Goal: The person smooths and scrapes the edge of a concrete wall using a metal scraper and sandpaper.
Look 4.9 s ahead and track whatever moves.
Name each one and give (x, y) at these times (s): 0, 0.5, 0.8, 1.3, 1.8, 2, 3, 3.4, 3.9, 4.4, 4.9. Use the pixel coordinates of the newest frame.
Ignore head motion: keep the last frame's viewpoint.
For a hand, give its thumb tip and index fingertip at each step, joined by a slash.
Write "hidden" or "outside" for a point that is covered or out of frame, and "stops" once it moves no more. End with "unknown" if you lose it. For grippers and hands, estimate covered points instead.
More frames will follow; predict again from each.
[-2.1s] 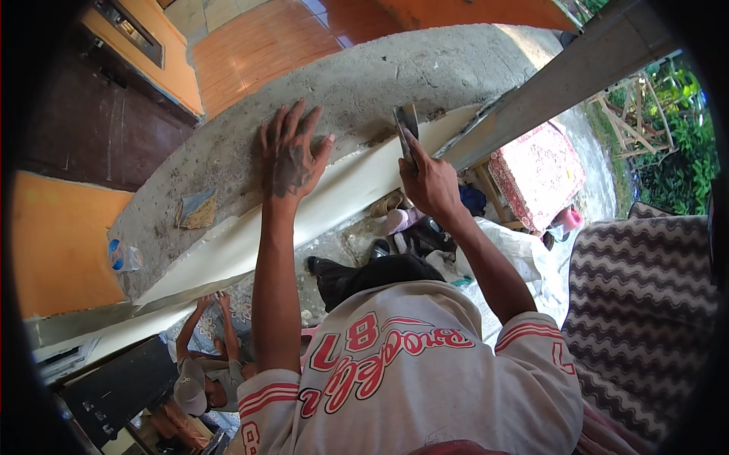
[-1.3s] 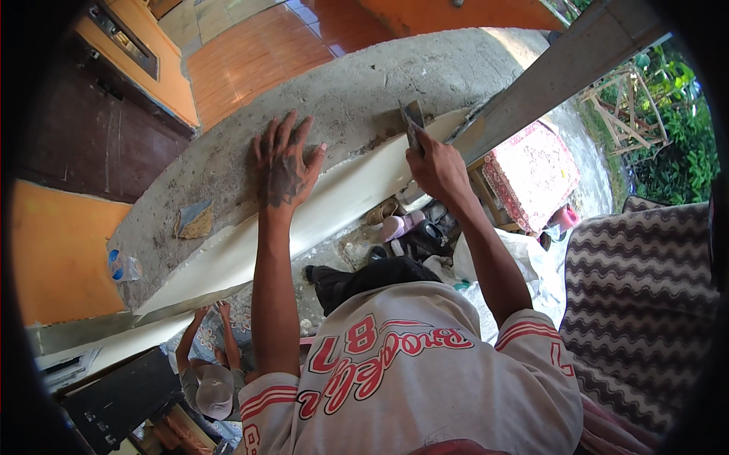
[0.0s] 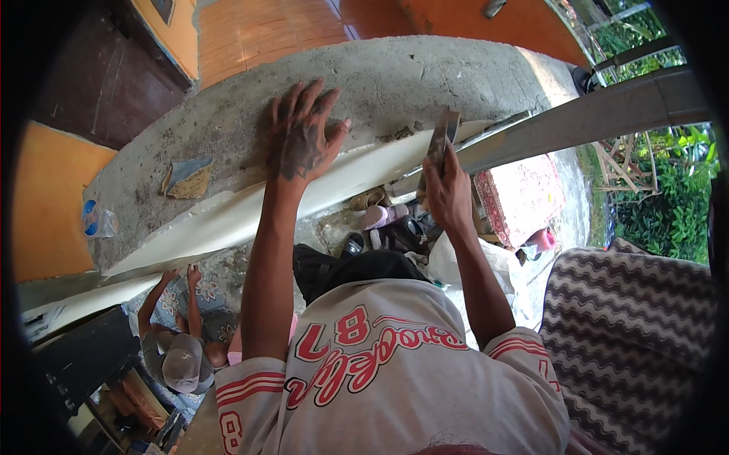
metal scraper: (442, 139) (479, 134) (476, 123) (488, 114) (471, 128) (487, 141) (446, 141) (427, 137) (445, 124) (377, 131) (365, 141)
right hand: (427, 162)/(438, 135) (464, 150)/(470, 134) (470, 138)/(476, 120) (480, 128)/(481, 119) (462, 148)/(466, 129) (478, 158)/(482, 140) (432, 169)/(444, 141) (420, 171)/(428, 135) (425, 153)/(441, 125) (363, 164)/(375, 134) (351, 176)/(362, 140)

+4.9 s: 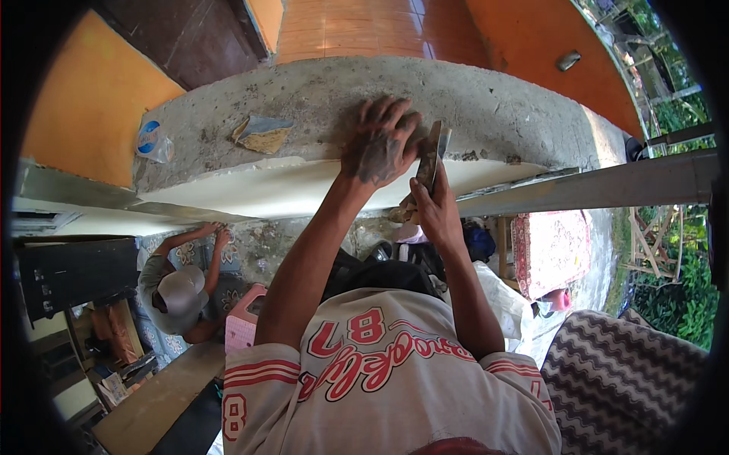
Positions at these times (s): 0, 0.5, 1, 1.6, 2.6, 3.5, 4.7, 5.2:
metal scraper: (433, 154) (404, 162) (341, 154) (372, 147) (278, 192) (309, 152) (281, 158) (356, 147)
crumpled sandpaper piece: (263, 134) (263, 134) (263, 134) (263, 134) (263, 134) (263, 134) (272, 131) (300, 103)
left hand: (416, 141)/(415, 114) (359, 189)/(369, 162) (247, 122)/(237, 102) (247, 119)/(243, 106) unknown
right hand: (413, 181)/(429, 152) (382, 189)/(398, 163) (332, 200)/(339, 153) (363, 170)/(370, 144) (294, 219)/(276, 195) (308, 182)/(316, 152) (294, 195)/(293, 163) (340, 177)/(359, 153)

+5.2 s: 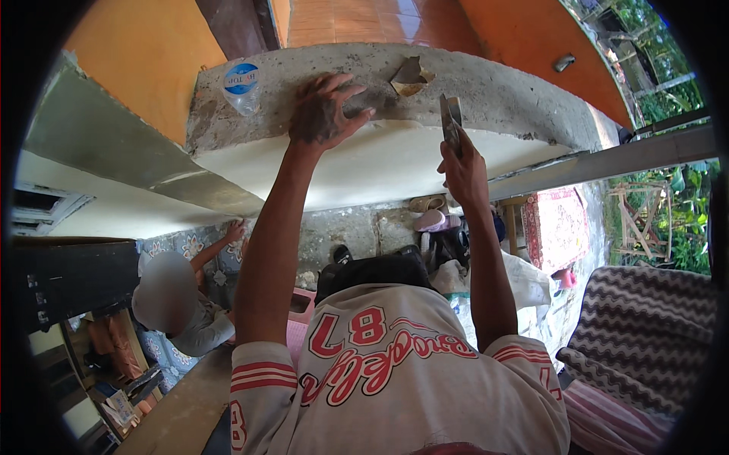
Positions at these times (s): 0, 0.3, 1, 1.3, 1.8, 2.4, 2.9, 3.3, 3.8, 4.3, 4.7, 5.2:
metal scraper: (451, 121) (393, 113) (386, 119) (411, 117) (418, 118) (395, 124) (427, 133) (354, 123) (330, 125) (313, 129) (316, 128) (327, 116)
left hand: (369, 114)/(361, 90) (354, 98)/(349, 75) (352, 96)/(353, 73) (349, 97)/(352, 74) (348, 95)/(351, 74) (351, 100)/(351, 77) (354, 153)/(353, 120) (288, 156)/(273, 130) (266, 170)/(245, 143) (265, 168)/(247, 142) (258, 174)/(246, 141) (262, 184)/(246, 143)
right hand: (442, 144)/(448, 127) (398, 137)/(395, 114) (391, 147)/(387, 123) (412, 143)/(408, 120) (422, 145)/(420, 123) (397, 153)/(399, 128) (419, 157)/(425, 135) (361, 150)/(356, 125) (343, 153)/(331, 125) (323, 158)/(311, 130) (313, 156)/(317, 130) (318, 139)/(328, 121)

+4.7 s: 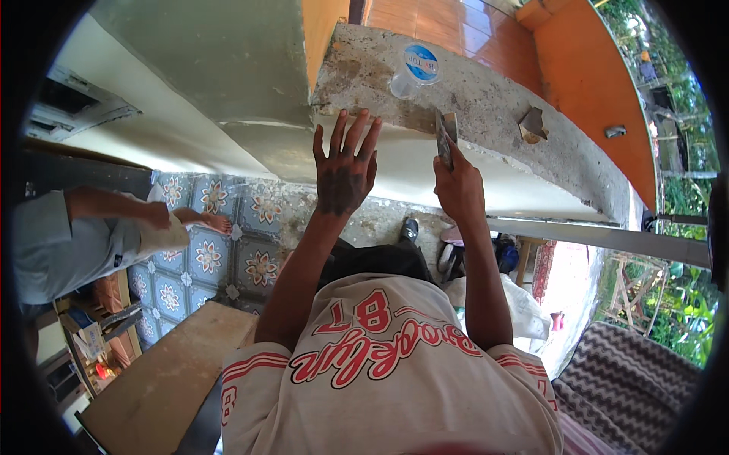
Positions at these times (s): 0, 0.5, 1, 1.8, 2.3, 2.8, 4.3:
metal scraper: (445, 135) (458, 129) (456, 118) (448, 124) (469, 130) (461, 120) (429, 122)
left hand: (372, 155)/(378, 119) (373, 167)/(381, 122) (373, 170)/(380, 121) (372, 174)/(378, 123) (369, 172)/(376, 122) (375, 173)/(377, 121) (376, 170)/(376, 119)
right hand: (437, 160)/(442, 136) (446, 147)/(454, 132) (441, 137)/(445, 125) (436, 137)/(443, 126) (456, 141)/(460, 139) (445, 137)/(453, 125) (412, 130)/(425, 117)

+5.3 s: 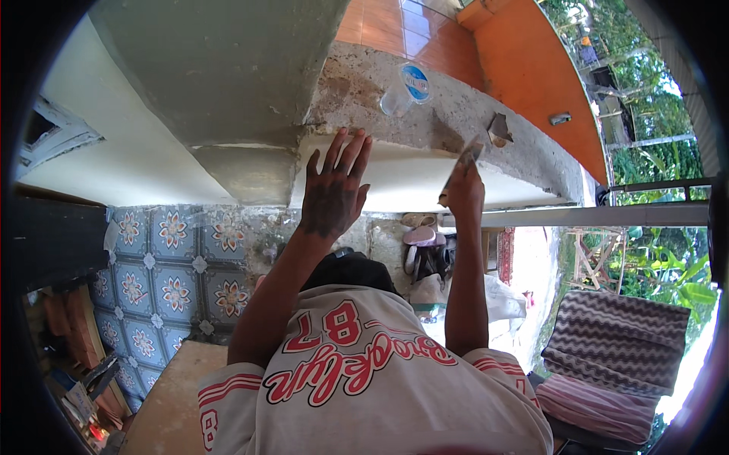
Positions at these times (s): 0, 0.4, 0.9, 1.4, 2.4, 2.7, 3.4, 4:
metal scraper: (466, 163) (471, 206) (459, 211) (355, 132) (435, 152) (431, 152) (484, 187) (499, 221)
left hand: (366, 186)/(368, 138) (378, 190)/(382, 142) (403, 203)/(425, 164) (339, 179)/(311, 139) (358, 183)/(359, 137) (357, 182)/(356, 135) (359, 182)/(356, 136) (414, 191)/(421, 153)
right hand: (460, 162)/(463, 157) (461, 212)/(469, 204) (441, 221)/(456, 210) (353, 160)/(355, 135) (422, 167)/(429, 149) (418, 171)/(428, 150) (474, 195)/(479, 189) (487, 229)/(494, 223)

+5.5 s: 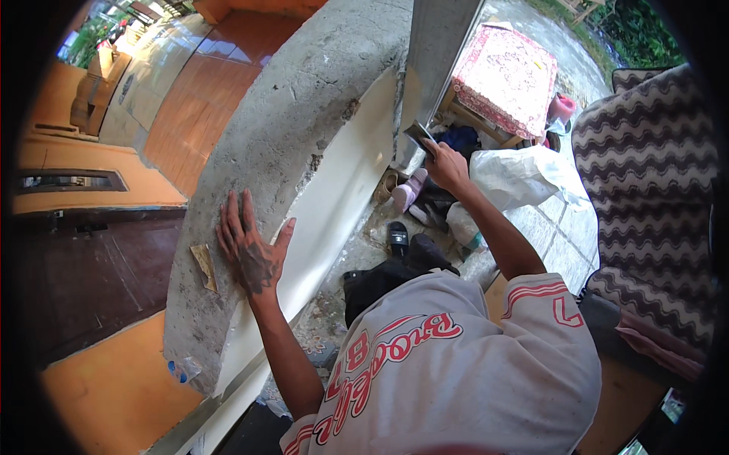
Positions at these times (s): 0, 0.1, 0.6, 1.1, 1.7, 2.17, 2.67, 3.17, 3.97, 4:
metal scraper: (420, 138) (413, 124) (407, 144) (400, 166) (408, 125) (397, 109) (417, 107) (410, 100) (432, 91) (435, 89)
right hand: (431, 158)/(423, 140) (416, 143)/(418, 120) (395, 156)/(397, 143) (405, 158)/(399, 156) (413, 115)/(416, 113) (407, 104)/(410, 100) (421, 97)/(421, 94) (414, 88)/(410, 91) (426, 82)/(423, 85) (429, 81)/(427, 84)

